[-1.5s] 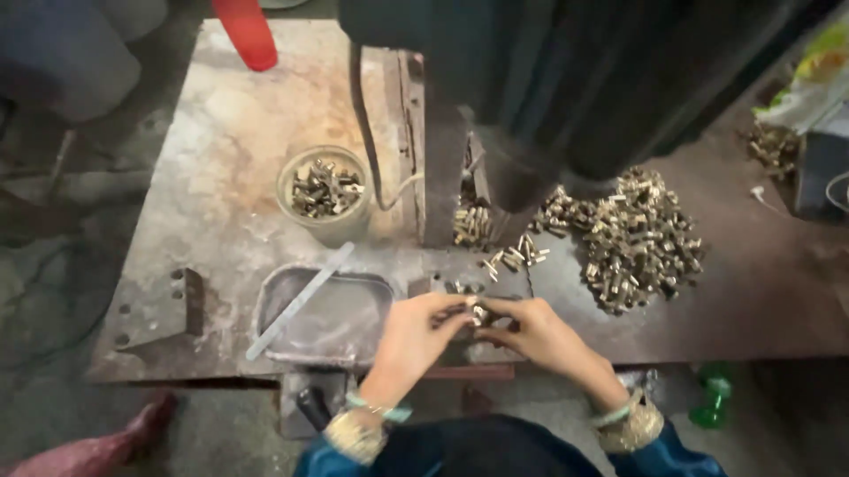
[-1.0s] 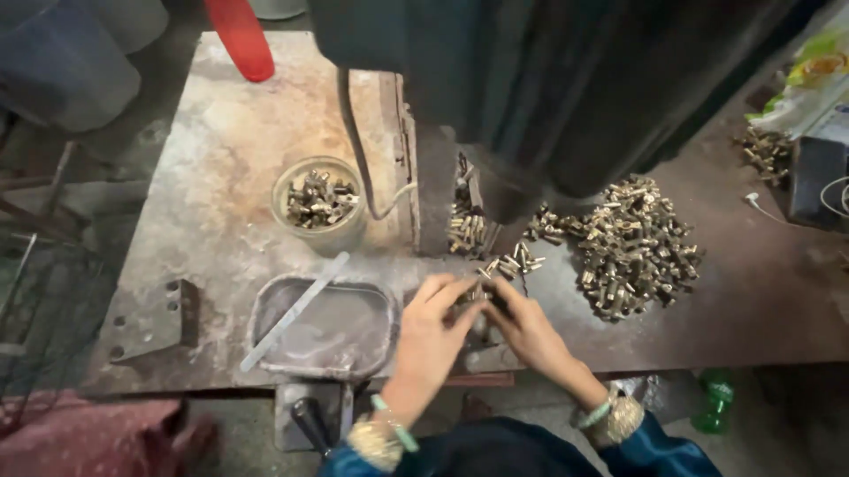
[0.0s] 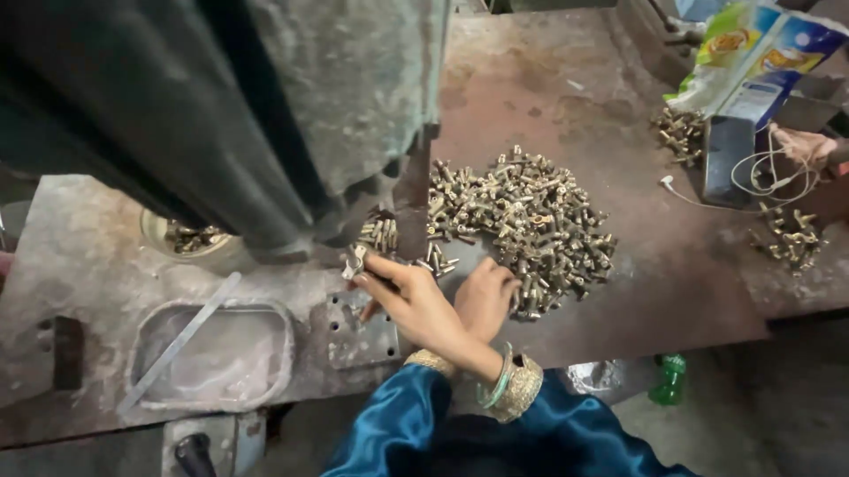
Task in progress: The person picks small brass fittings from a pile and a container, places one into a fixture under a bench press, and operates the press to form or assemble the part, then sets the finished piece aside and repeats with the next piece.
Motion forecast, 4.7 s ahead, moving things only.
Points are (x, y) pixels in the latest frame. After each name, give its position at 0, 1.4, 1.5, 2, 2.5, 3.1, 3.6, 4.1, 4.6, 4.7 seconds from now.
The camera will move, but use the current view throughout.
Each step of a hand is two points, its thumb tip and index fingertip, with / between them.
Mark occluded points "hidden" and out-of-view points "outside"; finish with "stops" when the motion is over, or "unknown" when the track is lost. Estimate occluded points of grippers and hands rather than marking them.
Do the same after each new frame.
brass fitting: (354, 261) (365, 259) (365, 258) (364, 261) (365, 260) (374, 268) (372, 267) stops
brass fitting: hidden hidden (377, 331) (371, 324) (372, 330) (372, 330) (372, 330) (358, 334) (352, 354) (352, 354)
left hand: (515, 284)/(506, 280) (376, 347)/(374, 327) (376, 348)/(372, 332) (379, 341)/(372, 323) (441, 371)/(452, 356) (274, 372)/(275, 363) (353, 379)/(345, 369) (364, 364)/(354, 356) (379, 342)/(365, 306) (368, 325)/(365, 299)
right hand: (361, 283)/(348, 268) (375, 278)/(359, 272) (373, 278)/(358, 272) (369, 280)/(354, 274) (371, 284)/(359, 269) (375, 281)/(363, 259) (372, 281)/(360, 261) (372, 283)/(358, 261) stops

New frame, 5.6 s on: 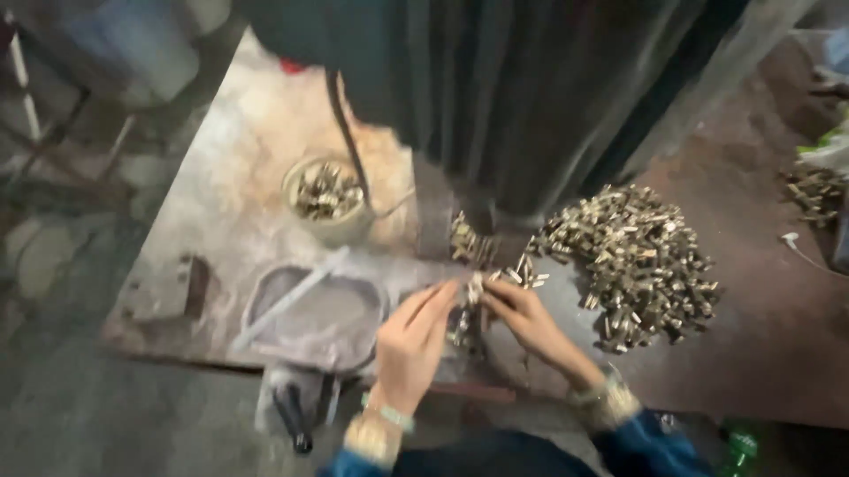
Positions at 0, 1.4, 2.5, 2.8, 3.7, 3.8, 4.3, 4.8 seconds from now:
brass fitting: (460, 329) (482, 250) (504, 245) (500, 252) (496, 257) (492, 250) (463, 263) (459, 253)
brass fitting: hidden hidden (527, 364) (510, 354) (454, 319) stops
left hand: (448, 297)/(456, 271) (479, 322)/(480, 309) (522, 347)/(536, 343) (498, 352)/(504, 323) (565, 395)/(585, 383) (565, 401)/(575, 386) (494, 414)/(520, 402) (346, 330)/(350, 323)
right hand: (482, 292)/(470, 274) (477, 269)/(464, 256) (483, 261)/(460, 251) (486, 264)/(462, 262) (484, 260)/(461, 254) (480, 259)/(462, 261) (470, 273)/(454, 256) (475, 263)/(468, 241)

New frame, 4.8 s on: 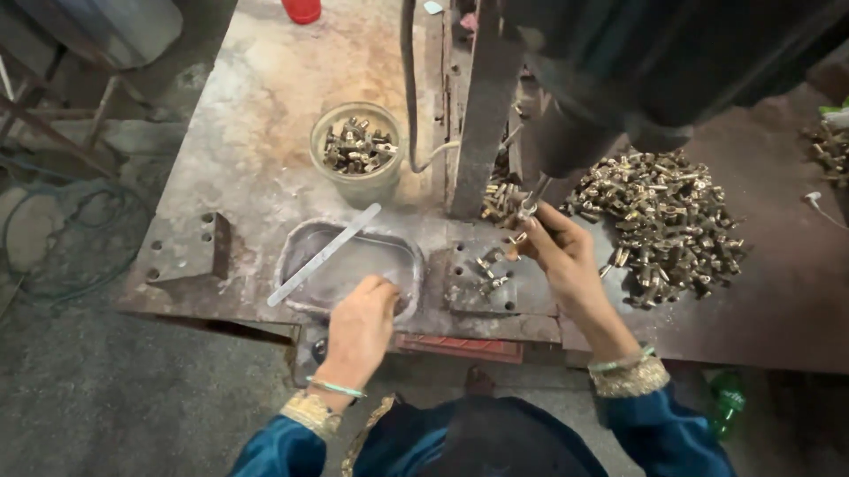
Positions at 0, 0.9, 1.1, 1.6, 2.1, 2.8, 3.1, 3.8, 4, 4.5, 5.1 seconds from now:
brass fitting: (495, 282) (495, 282) (495, 282) (495, 282) (495, 282) (495, 282) (500, 275) (507, 210) (507, 210) (496, 216) (504, 211)
brass fitting: hidden hidden hidden hidden hidden hidden hidden hidden hidden (592, 287) (577, 267)
left hand: (393, 296)/(397, 289) (489, 304)/(484, 294) (498, 287)/(482, 279) (481, 273)/(475, 259) (491, 252)/(465, 223) (411, 204)/(406, 186) (434, 234)/(435, 211) (544, 311)/(550, 303) (647, 307)/(632, 286) (538, 319)/(537, 298) (554, 308)/(551, 288)
right hand: (527, 223)/(516, 201) (529, 226)/(511, 203) (527, 226)/(510, 206) (521, 230)/(504, 212) (522, 232)/(503, 214) (517, 298)/(498, 264) (514, 288)/(513, 267) (524, 226)/(505, 218) (532, 226)/(514, 204) (533, 228)/(508, 210) (535, 226)/(516, 207)

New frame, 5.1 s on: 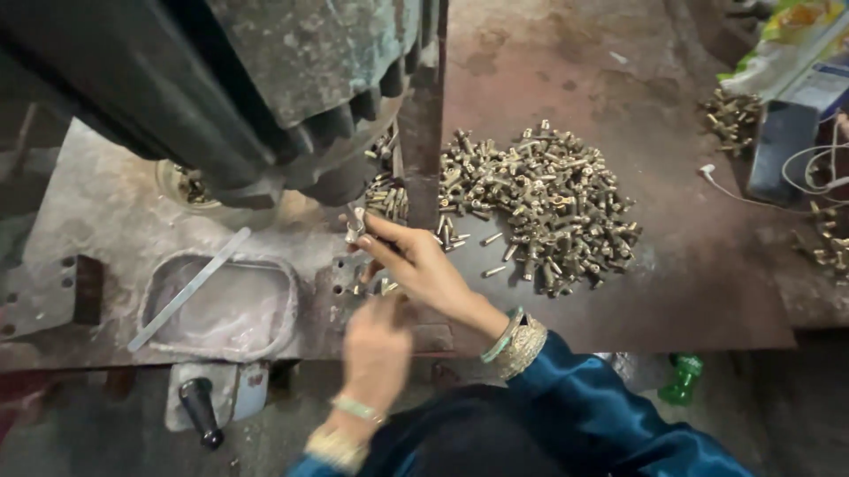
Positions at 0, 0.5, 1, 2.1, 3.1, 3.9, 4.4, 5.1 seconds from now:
brass fitting: (356, 225) (358, 225) (361, 225) (364, 224) (373, 237) (366, 224) (362, 226) (359, 227)
brass fitting: (386, 286) (325, 300) (325, 300) (325, 300) (354, 310) (369, 307) stops
left hand: (417, 320)/(413, 299) (477, 293)/(480, 276) (419, 324)/(425, 309) (249, 337)/(255, 323) (336, 348)/(332, 334) (340, 307)/(329, 293) (341, 292)/(335, 289) (318, 321)/(312, 303)
right hand: (363, 243)/(351, 222) (363, 240)/(347, 228) (365, 244)/(349, 225) (363, 245)/(345, 228) (384, 250)/(382, 224) (364, 249)/(357, 226) (362, 248)/(351, 245) (363, 245)/(349, 240)

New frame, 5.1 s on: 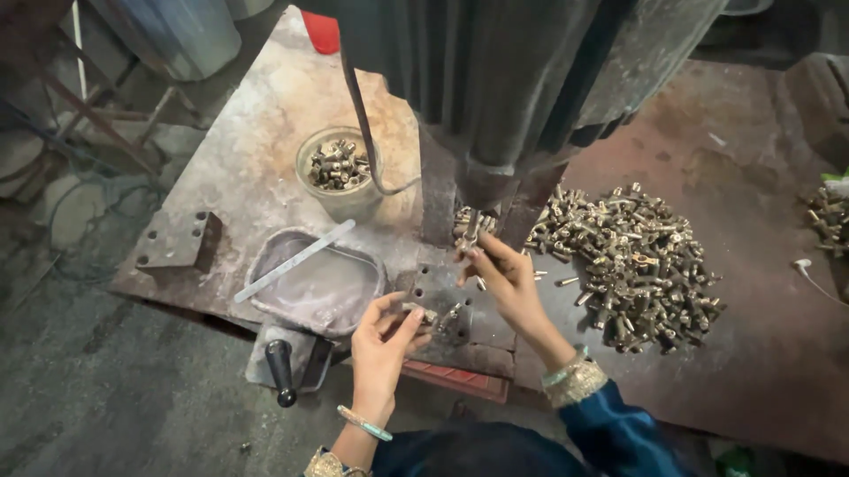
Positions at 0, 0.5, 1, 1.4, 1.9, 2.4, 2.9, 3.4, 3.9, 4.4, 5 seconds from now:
brass fitting: (470, 236) (470, 245) (443, 300) hidden hidden hidden hidden hidden hidden hidden hidden
brass fitting: (451, 314) (451, 314) (451, 314) (451, 314) (458, 252) (467, 241) (458, 237) (461, 235) (457, 239) (476, 234) (480, 235)
brass fitting: hidden hidden hidden hidden hidden hidden hidden (483, 313) (449, 318) stops
left hand: (416, 314)/(410, 297) (427, 252)/(406, 219) (419, 293)/(418, 276) (350, 227)/(349, 210) (435, 275)/(415, 242) (418, 327)/(416, 304) (594, 286)/(617, 265) (499, 323)/(485, 307) (572, 306)/(573, 290) (351, 312)/(359, 302) (409, 342)/(411, 331)
right hand: (473, 253)/(459, 246) (474, 259)/(461, 241) (453, 326)/(451, 298) (463, 336)/(460, 314) (432, 251)/(430, 248) (439, 224)/(436, 232) (438, 231)/(431, 234) (433, 230)/(439, 252) (429, 239)/(434, 257) (449, 222)/(445, 228) (447, 223)/(444, 230)

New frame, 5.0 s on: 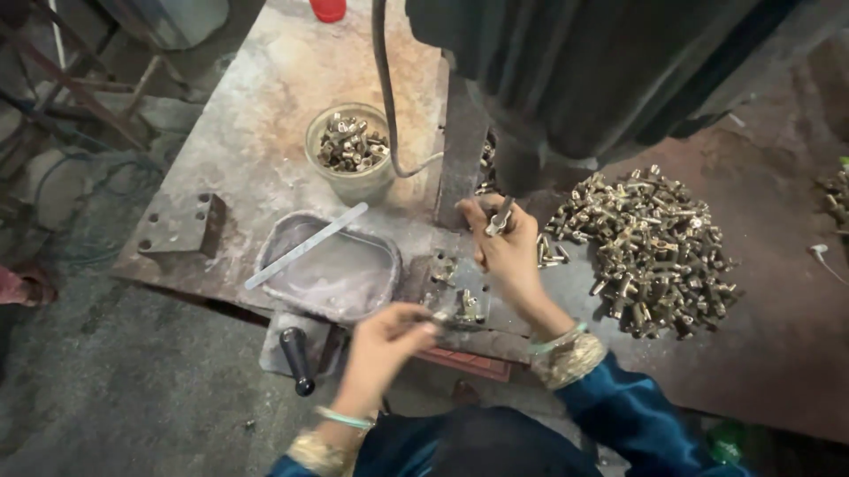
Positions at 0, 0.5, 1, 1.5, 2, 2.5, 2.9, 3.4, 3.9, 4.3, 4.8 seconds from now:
brass fitting: (499, 219) (496, 219) (493, 218) (494, 223) (489, 265) hidden hidden hidden hidden hidden hidden
brass fitting: (467, 305) (467, 305) (467, 305) (467, 305) (467, 305) (450, 299) (473, 258) (493, 227) stops
left hand: (424, 328)/(426, 317) (461, 334)/(456, 327) (454, 279)/(448, 262) (447, 259)/(432, 226) (456, 280)/(451, 258) (352, 177)/(341, 163) (479, 265)/(468, 240) (496, 329)/(506, 307) (564, 273)/(563, 255) (507, 329)/(512, 316) (466, 309)/(476, 288)
right hand: (468, 207)/(463, 214) (466, 209)/(462, 216) (464, 209)/(459, 219) (460, 218)/(460, 222) (466, 263)/(464, 241) (474, 310)/(461, 289) (452, 264)/(454, 239) (463, 216)/(460, 239) (465, 214)/(464, 212) (460, 233)/(458, 238) (462, 241)/(463, 245)

